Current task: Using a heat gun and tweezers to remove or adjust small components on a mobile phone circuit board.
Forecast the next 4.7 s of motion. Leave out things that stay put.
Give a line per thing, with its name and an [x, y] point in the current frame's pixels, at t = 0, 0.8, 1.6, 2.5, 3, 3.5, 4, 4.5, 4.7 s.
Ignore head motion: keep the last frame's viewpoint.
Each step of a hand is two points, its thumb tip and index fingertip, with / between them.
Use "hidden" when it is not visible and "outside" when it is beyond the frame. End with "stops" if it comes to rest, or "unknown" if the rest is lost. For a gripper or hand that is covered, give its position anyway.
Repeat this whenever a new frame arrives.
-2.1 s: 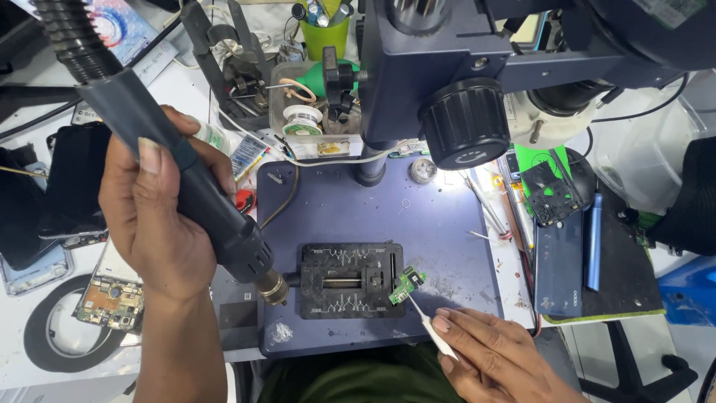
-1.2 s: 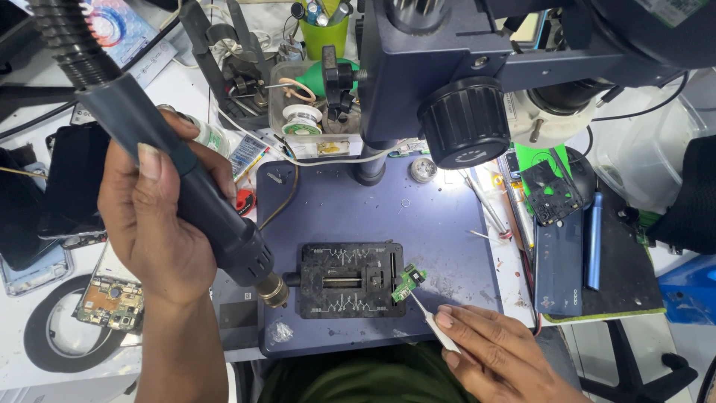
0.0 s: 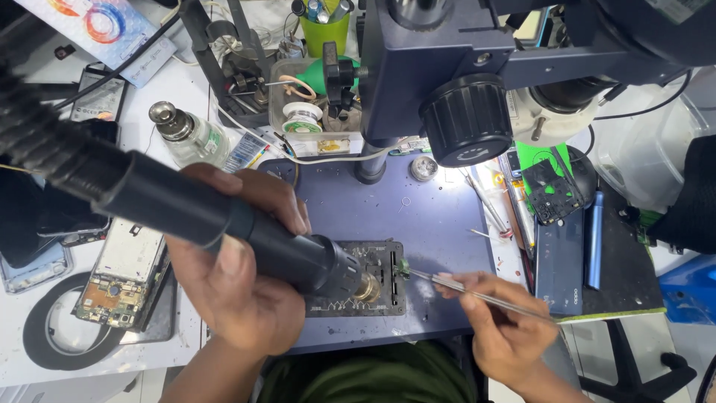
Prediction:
black hot air gun: [246, 233] [220, 255] [227, 38] [194, 29] [228, 50] stops
silver tweezers: [483, 297] [464, 255] [468, 255] [467, 260] [467, 260] [480, 255] [473, 266] [484, 267] [477, 270]
small green circuit board: [403, 269] [384, 266] [386, 268] [389, 273] stops
left hand: [240, 240]/[239, 192] [196, 254]/[213, 214] outside [212, 5]/[180, 19] [394, 293]/[388, 249] [388, 294]/[392, 243] [386, 293]/[396, 248] [387, 293]/[393, 268] [387, 295]/[385, 285]
right hand: [465, 293]/[461, 296] [438, 256]/[436, 258] [440, 257]/[436, 261] [440, 261]/[432, 274] [440, 262]/[436, 267] [455, 259]/[455, 253] [447, 272]/[445, 267] [453, 273]/[453, 266] [448, 275]/[446, 270]

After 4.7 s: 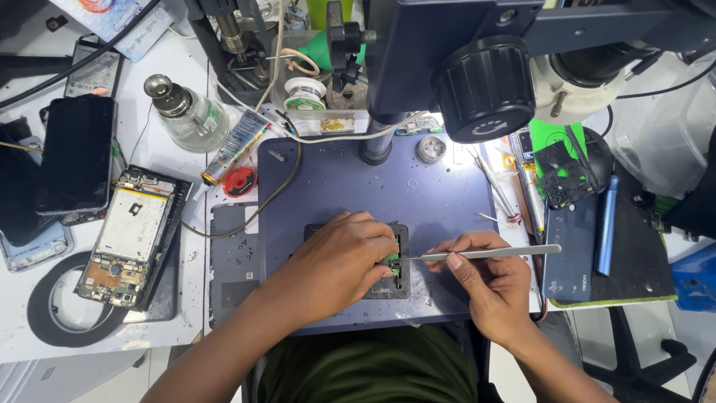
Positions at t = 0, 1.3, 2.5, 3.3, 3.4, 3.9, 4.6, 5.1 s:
black hot air gun: [224, 11] [224, 11] [224, 11] [224, 11] [224, 11] [224, 11] [224, 11] outside
silver tweezers: [483, 253] [515, 241] [394, 211] [390, 217] [389, 219] [388, 219] [442, 210] [483, 233]
small green circuit board: [392, 260] [385, 239] [392, 260] stops
left hand: [389, 277]/[387, 267] [383, 262]/[390, 213] [325, 298]/[299, 272] [337, 304]/[305, 243] [338, 301]/[302, 250] [340, 300]/[306, 242] [334, 294]/[289, 211] outside
right hand: [453, 257]/[451, 252] [487, 256]/[474, 256] [388, 239]/[397, 244] [385, 238]/[396, 245] [385, 239]/[396, 244] [385, 239]/[395, 244] [435, 230]/[456, 245] [484, 217]/[440, 244]

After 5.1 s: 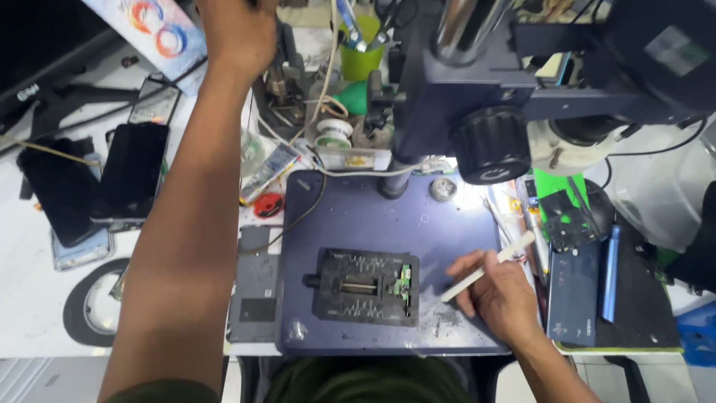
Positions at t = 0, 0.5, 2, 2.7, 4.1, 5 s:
black hot air gun: [266, 50] [241, 174] [338, 301] [346, 309] [335, 279] [334, 277]
silver tweezers: [489, 266] [484, 266] [492, 286] [495, 274] stops
left hand: [253, 17]/[242, 12] [253, 154]/[245, 133] [384, 307]/[363, 268] [389, 309]/[364, 265] [375, 286]/[355, 244] [375, 284]/[352, 241]
right hand: [490, 252]/[449, 275] [458, 271]/[448, 265] [463, 282]/[463, 279] [465, 269]/[467, 272] [461, 272]/[462, 272] [459, 272]/[461, 271]

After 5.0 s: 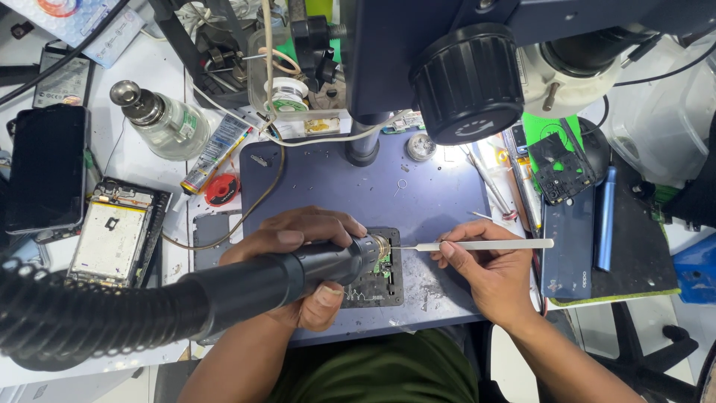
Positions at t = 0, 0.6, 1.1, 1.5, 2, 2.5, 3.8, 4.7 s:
black hot air gun: [291, 276] [292, 277] [298, 297] [302, 301] [302, 298] [297, 291] [307, 306] [300, 295]
left hand: [332, 290]/[296, 240] [333, 292]/[299, 243] [343, 308]/[311, 259] [346, 309]/[311, 264] [346, 307]/[311, 262] [346, 297]/[310, 255] [349, 322]/[315, 272] [346, 301]/[310, 255]

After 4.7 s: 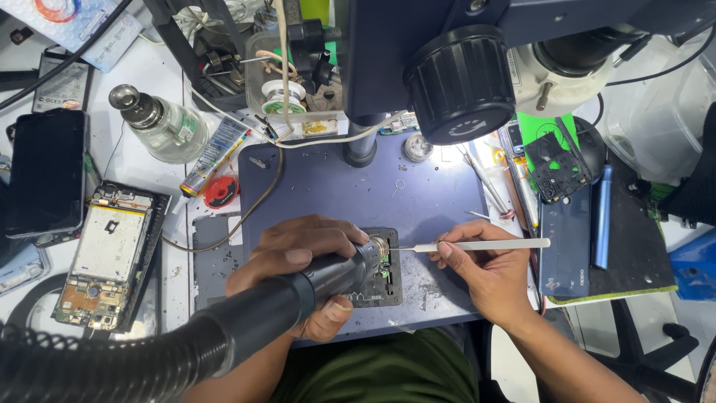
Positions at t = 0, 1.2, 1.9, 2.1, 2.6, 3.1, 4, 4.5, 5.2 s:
black hot air gun: [296, 296] [306, 311] [302, 298] [301, 297] [302, 297] [308, 309] [302, 300] [306, 307] [302, 300]
left hand: [342, 301]/[306, 256] [351, 323]/[315, 273] [345, 304]/[309, 261] [345, 302]/[310, 259] [345, 303]/[309, 257] [351, 318]/[316, 272] [344, 307]/[311, 261] [348, 320]/[313, 271] [344, 308]/[308, 263]

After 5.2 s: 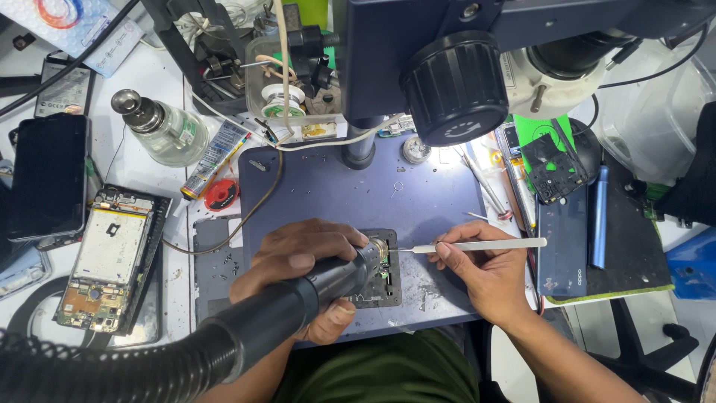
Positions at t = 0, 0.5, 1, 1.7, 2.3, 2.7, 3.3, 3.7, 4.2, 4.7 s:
left hand: [344, 307]/[308, 262] [347, 303]/[308, 259] [351, 324]/[316, 275] [352, 317]/[314, 272] [348, 304]/[310, 260] [350, 303]/[309, 257] [349, 315]/[314, 270] [352, 318]/[314, 270] [350, 312]/[312, 267] [347, 308]/[308, 264]

